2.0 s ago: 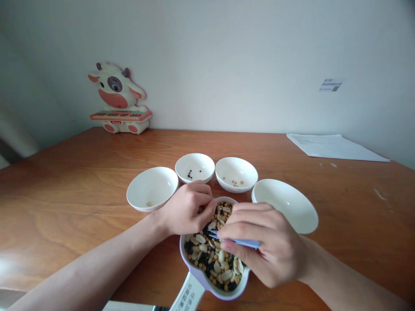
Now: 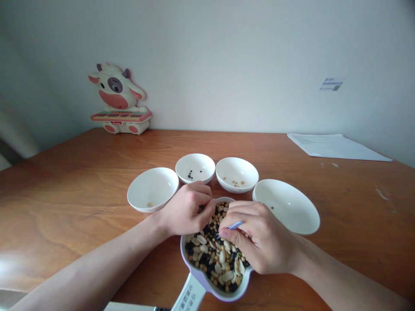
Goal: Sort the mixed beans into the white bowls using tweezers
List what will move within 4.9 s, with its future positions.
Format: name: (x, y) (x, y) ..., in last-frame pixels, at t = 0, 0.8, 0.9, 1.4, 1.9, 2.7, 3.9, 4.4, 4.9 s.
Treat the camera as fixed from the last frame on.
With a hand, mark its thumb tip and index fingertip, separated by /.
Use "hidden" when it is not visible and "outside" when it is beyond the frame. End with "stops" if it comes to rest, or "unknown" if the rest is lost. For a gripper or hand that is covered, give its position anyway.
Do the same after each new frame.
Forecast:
light blue tweezers: (231, 229) (232, 228) (232, 228) (235, 226) (234, 225) (231, 225) (259, 206) (274, 181) (240, 220)
right hand: (223, 229)/(229, 244) (224, 226)/(226, 241) (224, 227)/(226, 241) (227, 225)/(228, 239) (226, 223)/(231, 239) (222, 226)/(228, 241) (251, 203)/(248, 215) (263, 181)/(276, 194) (234, 217)/(235, 228)

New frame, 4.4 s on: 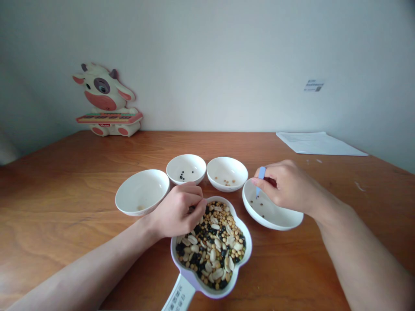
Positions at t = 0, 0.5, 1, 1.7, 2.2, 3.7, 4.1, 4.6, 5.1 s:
light blue tweezers: (260, 179) (227, 218) (226, 218) (229, 217) (227, 218) (262, 181) (255, 180) (249, 181) (247, 226)
right hand: (250, 178)/(262, 191) (221, 215)/(222, 226) (217, 217)/(223, 230) (222, 217)/(231, 232) (220, 217)/(228, 232) (253, 178)/(259, 197) (246, 179)/(255, 193) (244, 180)/(262, 195) (237, 227)/(247, 242)

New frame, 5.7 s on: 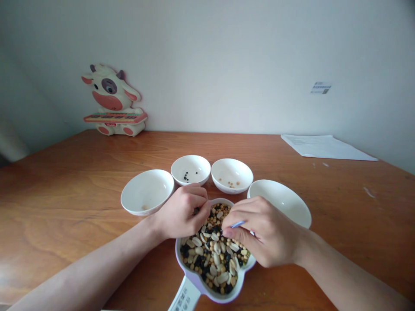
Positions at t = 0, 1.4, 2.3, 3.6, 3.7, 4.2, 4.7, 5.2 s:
right hand: (229, 232)/(233, 243) (231, 233)/(238, 250) (230, 233)/(241, 250) (232, 233)/(241, 250) (233, 231)/(241, 247) stops

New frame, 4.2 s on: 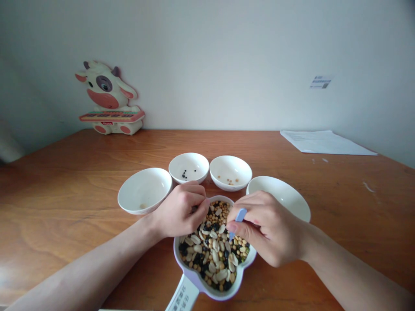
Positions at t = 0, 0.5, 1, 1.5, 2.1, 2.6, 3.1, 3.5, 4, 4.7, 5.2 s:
right hand: (229, 226)/(239, 242) (229, 227)/(240, 243) (226, 228)/(241, 243) (227, 227)/(243, 244) (225, 229)/(241, 245) (225, 229)/(240, 245) (226, 227)/(241, 243) (224, 231)/(236, 243) (225, 230)/(239, 243) (224, 228)/(248, 242) (225, 228)/(241, 244)

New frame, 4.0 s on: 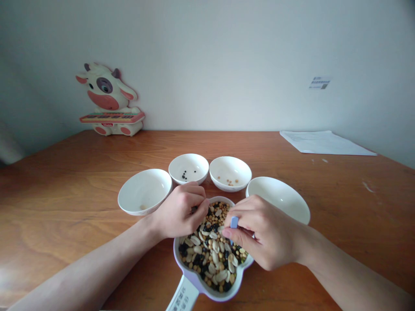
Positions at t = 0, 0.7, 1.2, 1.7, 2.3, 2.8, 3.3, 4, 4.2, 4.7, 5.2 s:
light blue tweezers: (233, 226) (232, 224) (233, 226) (233, 227) (239, 223) (263, 180) (263, 203) (231, 221) (241, 219) (242, 222) (237, 220)
right hand: (224, 231)/(239, 244) (223, 229)/(247, 243) (224, 229)/(240, 245) (224, 230)/(239, 245) (230, 223)/(239, 240) (254, 180)/(258, 192) (254, 202)/(265, 222) (224, 224)/(236, 238) (231, 221)/(246, 239) (231, 226)/(245, 242) (229, 224)/(240, 238)

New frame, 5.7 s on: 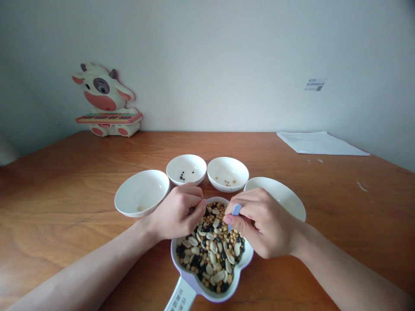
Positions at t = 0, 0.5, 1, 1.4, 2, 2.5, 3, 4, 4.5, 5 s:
light blue tweezers: (235, 214) (232, 218) (232, 218) (235, 216) (234, 216) (264, 188) (262, 178) (237, 211) (237, 209) (234, 216)
right hand: (226, 217)/(237, 232) (224, 220)/(231, 232) (223, 220)/(230, 232) (225, 218)/(233, 232) (226, 218)/(234, 231) (255, 186)/(260, 202) (253, 176)/(264, 191) (230, 215)/(240, 229) (231, 210)/(234, 223) (226, 218)/(234, 231)

